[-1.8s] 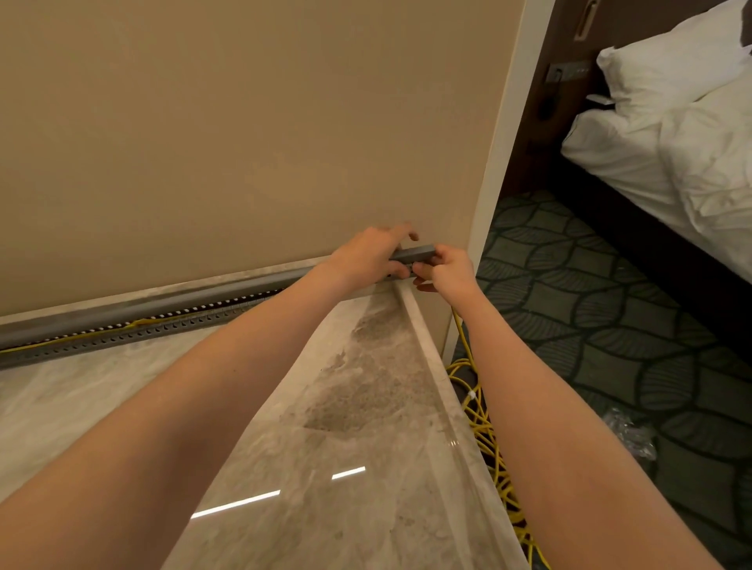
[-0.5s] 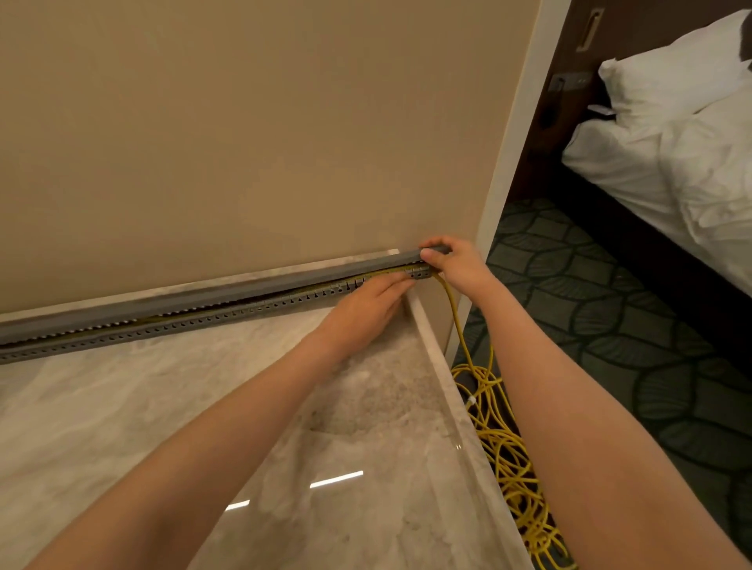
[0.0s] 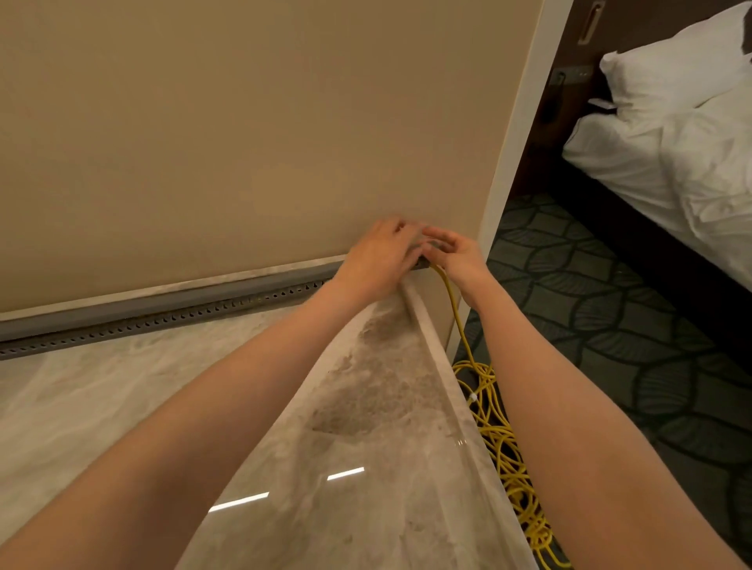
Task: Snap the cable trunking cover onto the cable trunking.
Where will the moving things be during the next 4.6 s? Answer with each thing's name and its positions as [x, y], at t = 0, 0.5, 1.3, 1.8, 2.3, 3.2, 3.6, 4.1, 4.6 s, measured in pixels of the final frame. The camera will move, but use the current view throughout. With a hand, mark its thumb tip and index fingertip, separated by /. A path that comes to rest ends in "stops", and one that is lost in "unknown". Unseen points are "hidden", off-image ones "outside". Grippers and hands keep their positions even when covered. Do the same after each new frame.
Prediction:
grey cable trunking cover: [188, 299] [188, 298] [191, 294] [171, 298] [174, 299] [190, 298] [192, 300] [197, 304] [186, 304]
grey slotted cable trunking base: [188, 316] [188, 316] [183, 319] [146, 328] [161, 326] [189, 323] [192, 323] [197, 321] [187, 324]
left hand: [418, 248]/[425, 226] [415, 257]/[422, 245] [422, 263]/[428, 236] [407, 267]/[417, 247] [404, 270]/[406, 254] [371, 290]/[370, 260] [358, 272]/[363, 255] [342, 306]/[348, 293] [360, 267]/[366, 250]
right hand: [423, 249]/[424, 233] [425, 265]/[418, 250] [423, 267]/[416, 257] [422, 266]/[415, 257] [425, 272]/[421, 256] [417, 251]/[409, 264] [411, 252]/[407, 273] [415, 254]/[412, 270] [416, 252]/[412, 266]

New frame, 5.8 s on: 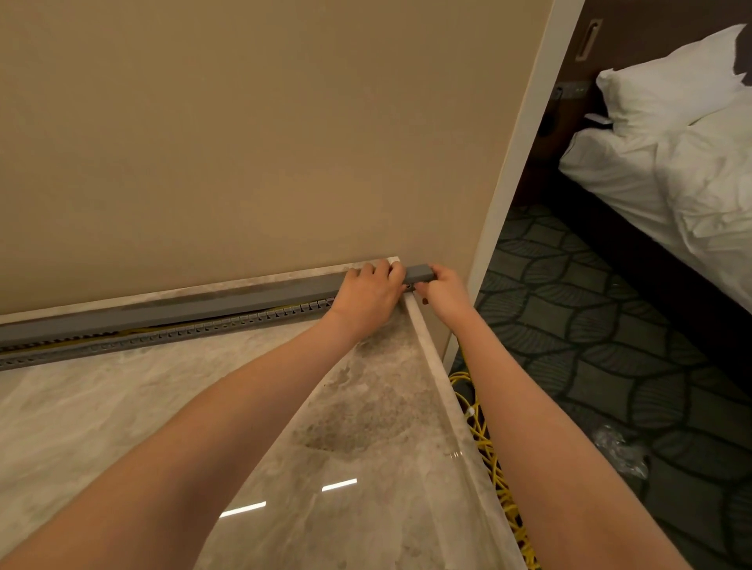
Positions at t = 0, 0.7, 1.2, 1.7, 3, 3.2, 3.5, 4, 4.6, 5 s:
grey cable trunking cover: [200, 307] [203, 307] [192, 306] [137, 316] [81, 320] [81, 320] [86, 316] [88, 323] [85, 327] [66, 329]
grey slotted cable trunking base: [200, 329] [202, 328] [192, 327] [140, 338] [86, 343] [84, 344] [85, 344] [88, 344] [84, 346] [64, 348]
left hand: [391, 296]/[376, 289] [364, 279]/[366, 273] [384, 285]/[381, 262] [339, 290]/[328, 261] [39, 359]/[51, 314] [47, 349]/[58, 306] [44, 329]/[65, 295] [44, 338]/[68, 301] [21, 343]/[47, 314] [16, 346]/[33, 323]
right hand: [419, 286]/[408, 277] [420, 266]/[415, 284] [414, 266]/[410, 272] [360, 265]/[348, 253] [98, 325]/[106, 312] [98, 323]/[103, 309] [98, 317]/[106, 305] [98, 325]/[107, 308] [99, 342]/[114, 313] [78, 342]/[92, 324]

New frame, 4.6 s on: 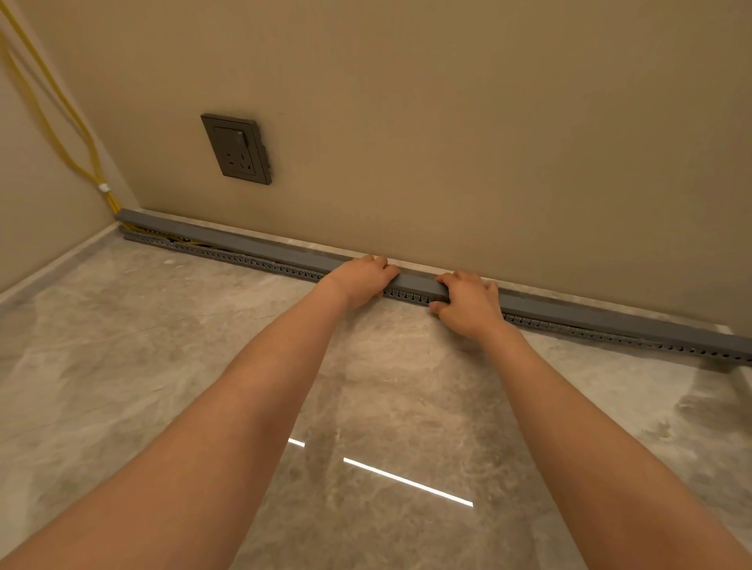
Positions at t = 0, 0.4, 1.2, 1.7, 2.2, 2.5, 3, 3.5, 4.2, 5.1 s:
grey cable trunking cover: [417, 283] [402, 280] [357, 273] [334, 267] [312, 262] [300, 257] [310, 259] [293, 254] [287, 253] [261, 247]
grey slotted cable trunking base: [411, 297] [396, 292] [348, 284] [331, 281] [305, 273] [296, 270] [311, 274] [291, 268] [287, 266] [259, 261]
left hand: [378, 279]/[391, 263] [371, 279]/[379, 265] [332, 265]/[349, 247] [275, 291]/[284, 272] [262, 261]/[275, 242] [243, 255]/[259, 236] [237, 253]/[250, 233] [196, 238]/[208, 226] [185, 230]/[201, 220] [147, 234]/[163, 218]
right hand: [430, 300]/[436, 279] [411, 293]/[418, 282] [357, 281]/[365, 269] [347, 283]/[351, 265] [313, 271]/[322, 263] [308, 272]/[314, 259] [260, 255]/[268, 245] [208, 248]/[224, 233] [214, 244]/[232, 238] [157, 235]/[173, 225]

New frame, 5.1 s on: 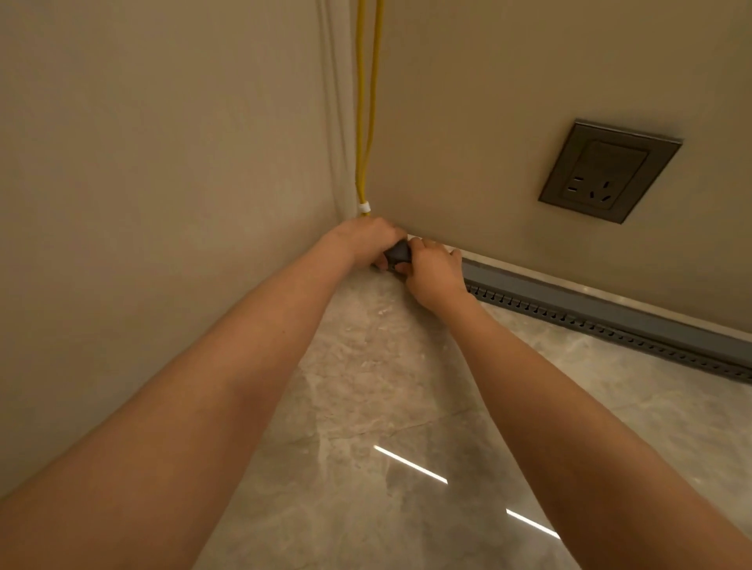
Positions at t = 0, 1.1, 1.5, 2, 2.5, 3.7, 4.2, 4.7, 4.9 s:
grey cable trunking cover: [552, 296] [546, 298] [550, 297] [544, 297] [546, 298] [569, 303] [566, 302] [583, 302] [592, 304]
grey slotted cable trunking base: [548, 314] [541, 315] [546, 316] [556, 318] [543, 314] [589, 328] [589, 327] [631, 340] [656, 345]
left hand: [380, 258]/[393, 238] [388, 266]/[391, 237] [388, 267]/[387, 243] [386, 264]/[390, 243] [371, 279]/[373, 253] [390, 258]/[387, 248] stops
right hand: [401, 263]/[411, 249] [402, 271]/[407, 253] [401, 266]/[407, 264] [402, 264]/[399, 261] [403, 263]/[400, 239] [399, 264]/[409, 257] [399, 259]/[410, 250] stops

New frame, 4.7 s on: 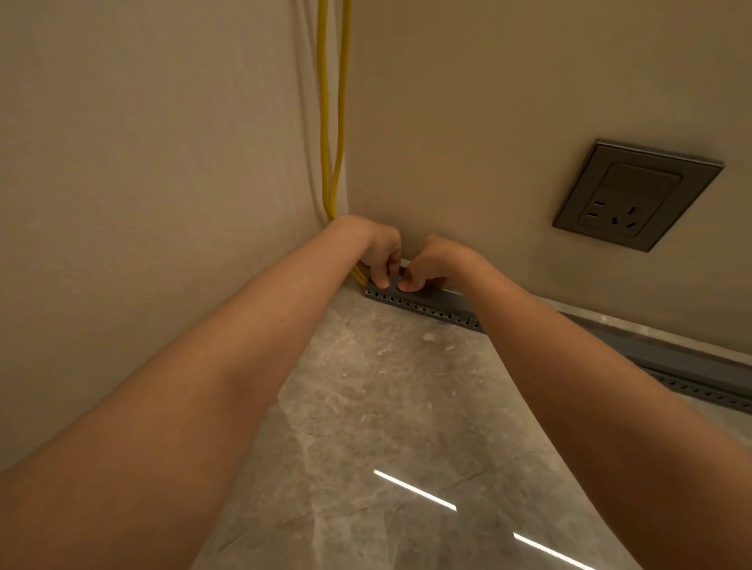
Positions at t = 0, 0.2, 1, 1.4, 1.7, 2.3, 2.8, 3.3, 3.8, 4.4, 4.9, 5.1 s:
grey cable trunking cover: [605, 336] [615, 338] [589, 334] [582, 330] [604, 343] [575, 333] [584, 323] [622, 334] [674, 349] [657, 346] [748, 370] outside
grey slotted cable trunking base: [664, 381] [694, 388] [621, 367] [643, 373] [670, 387] [571, 354] [576, 341] [615, 352] [668, 370] [653, 363] [740, 390] outside
left hand: [384, 283]/[392, 273] [383, 285]/[389, 273] [386, 279]/[394, 270] [384, 279]/[392, 273] [385, 284]/[394, 278] [379, 299]/[390, 280] [377, 272]/[383, 257] [393, 273]/[403, 258] [508, 315]/[517, 295] [516, 307]/[516, 284] [519, 322]/[518, 292] [588, 341]/[580, 305]
right hand: [402, 289]/[417, 280] [398, 286]/[413, 278] [399, 284]/[425, 273] [398, 286]/[417, 275] [392, 292]/[408, 280] [406, 298]/[406, 291] [407, 269]/[402, 262] [457, 304]/[446, 276] [535, 320]/[527, 297] [528, 323]/[530, 297] [635, 353]/[632, 322] [680, 348]/[660, 327]

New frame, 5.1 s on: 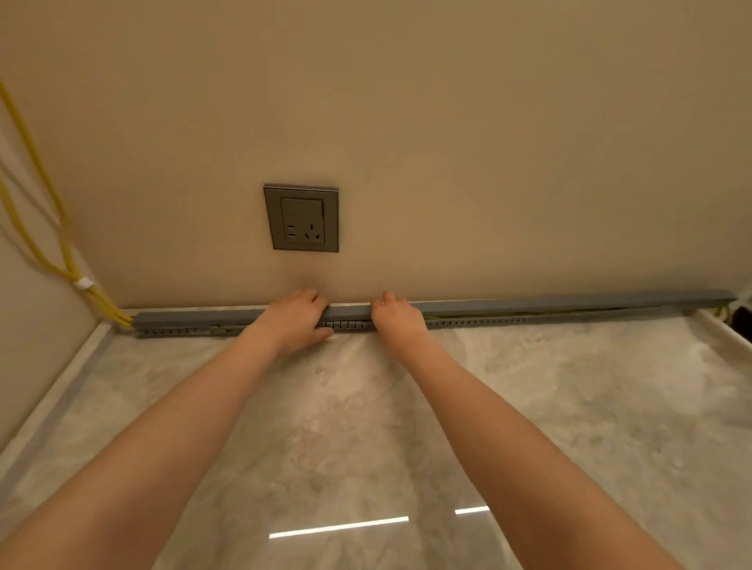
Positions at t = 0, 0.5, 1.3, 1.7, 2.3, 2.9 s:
grey cable trunking cover: [441, 308] [459, 312] [450, 315] [447, 314] [456, 313] [467, 314]
grey slotted cable trunking base: [441, 323] [462, 326] [458, 327] [452, 326] [461, 327] [470, 327]
left hand: [334, 326]/[328, 302] [360, 312]/[363, 297] [340, 328]/[336, 329] [339, 327]/[343, 319] [342, 323]/[362, 293] [369, 326]/[373, 293]
right hand: [389, 310]/[381, 300] [416, 365]/[412, 341] [408, 328]/[395, 309] [403, 315]/[398, 312] [399, 319]/[394, 303] [403, 313]/[401, 300]

